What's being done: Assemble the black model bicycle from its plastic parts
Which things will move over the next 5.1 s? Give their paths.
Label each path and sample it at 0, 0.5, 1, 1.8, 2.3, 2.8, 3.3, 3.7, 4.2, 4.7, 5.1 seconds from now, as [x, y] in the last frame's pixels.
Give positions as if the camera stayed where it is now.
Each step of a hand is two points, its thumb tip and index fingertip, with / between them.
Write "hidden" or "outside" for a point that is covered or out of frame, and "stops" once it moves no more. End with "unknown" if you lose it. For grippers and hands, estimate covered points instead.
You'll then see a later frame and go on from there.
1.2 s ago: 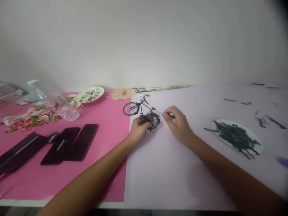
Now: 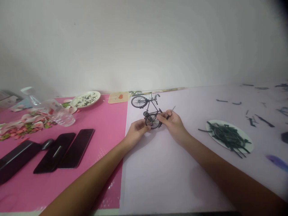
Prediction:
left hand: [151, 127]/[152, 125] [151, 124]/[150, 120] [144, 121]/[144, 113] [146, 123]/[145, 115] [146, 123]/[145, 115] [146, 122]/[140, 113] [147, 122]/[141, 112] [147, 122]/[143, 113] [147, 123]/[145, 115] stops

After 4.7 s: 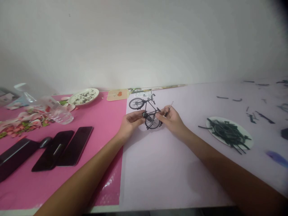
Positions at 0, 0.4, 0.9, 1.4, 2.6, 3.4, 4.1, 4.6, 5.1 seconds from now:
small black screwdriver: [168, 110] [169, 110] [171, 109] [172, 108] [171, 102] [159, 121] [155, 121] stops
left hand: [146, 119]/[145, 111] [146, 119]/[145, 112] [148, 122]/[146, 112] [151, 123]/[147, 114] stops
right hand: [156, 114]/[167, 112] [157, 114]/[167, 112] [158, 112]/[169, 110] [159, 111]/[170, 110] [173, 103]/[166, 107] [154, 119]/[151, 120] [154, 119]/[152, 121] [151, 120]/[154, 122] [153, 120]/[156, 120]

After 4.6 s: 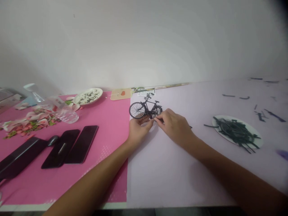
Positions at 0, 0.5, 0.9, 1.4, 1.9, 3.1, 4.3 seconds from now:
small black screwdriver: [160, 120] [161, 120] [160, 119] [167, 118] [177, 103] [175, 106] [163, 121]
right hand: [156, 119]/[160, 121] [158, 118]/[161, 119] [158, 119]/[161, 120] [162, 114]/[168, 122] [167, 105]/[173, 110] [174, 106]/[173, 111] [158, 118]/[163, 124]

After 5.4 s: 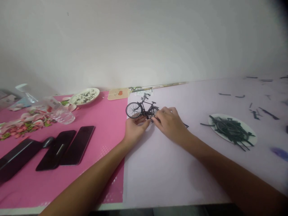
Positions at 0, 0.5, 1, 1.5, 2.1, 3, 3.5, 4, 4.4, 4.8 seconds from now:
small black screwdriver: [157, 119] [164, 118] [175, 105] [173, 106] [174, 106] [169, 114] [160, 119] [160, 120] [157, 117] [156, 119]
right hand: [153, 117]/[157, 121] [158, 114]/[162, 122] [161, 108]/[170, 109] [159, 110]/[169, 112] [159, 110]/[169, 112] [162, 110]/[156, 103] [155, 117]/[151, 115] [155, 118]/[151, 117] [155, 118]/[153, 116] [156, 117]/[155, 118]

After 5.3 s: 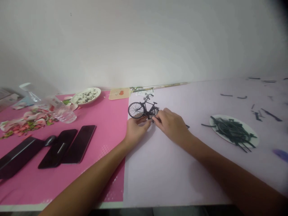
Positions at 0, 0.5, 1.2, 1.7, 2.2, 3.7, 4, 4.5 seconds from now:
small black screwdriver: [158, 119] [158, 120] [158, 120] [163, 118] hidden [174, 108] stops
right hand: [155, 117]/[159, 120] [156, 120]/[157, 119] [155, 118]/[159, 121] [159, 114]/[162, 119] [174, 102]/[168, 108] [159, 110]/[167, 112] stops

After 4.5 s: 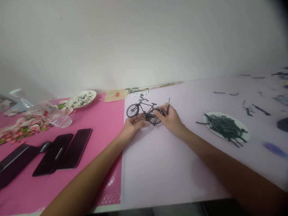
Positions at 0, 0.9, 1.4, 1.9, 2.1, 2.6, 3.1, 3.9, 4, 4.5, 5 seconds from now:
small black screwdriver: [168, 107] [171, 106] [171, 106] [171, 106] [171, 106] [169, 107] [170, 107] [172, 105] [172, 105] stops
left hand: [148, 123]/[148, 114] [148, 122]/[146, 113] [135, 109]/[134, 111] [140, 113]/[138, 113] [140, 113]/[138, 113] [141, 113]/[138, 110] [136, 112]/[135, 110] stops
right hand: [154, 110]/[162, 112] [156, 109]/[166, 110] [155, 109]/[166, 110] [157, 108]/[167, 109] [156, 109]/[167, 110] [155, 110]/[167, 111] [155, 110]/[167, 110] [156, 109]/[168, 109] [157, 108]/[169, 109] [159, 106]/[170, 108] [159, 106]/[170, 108]

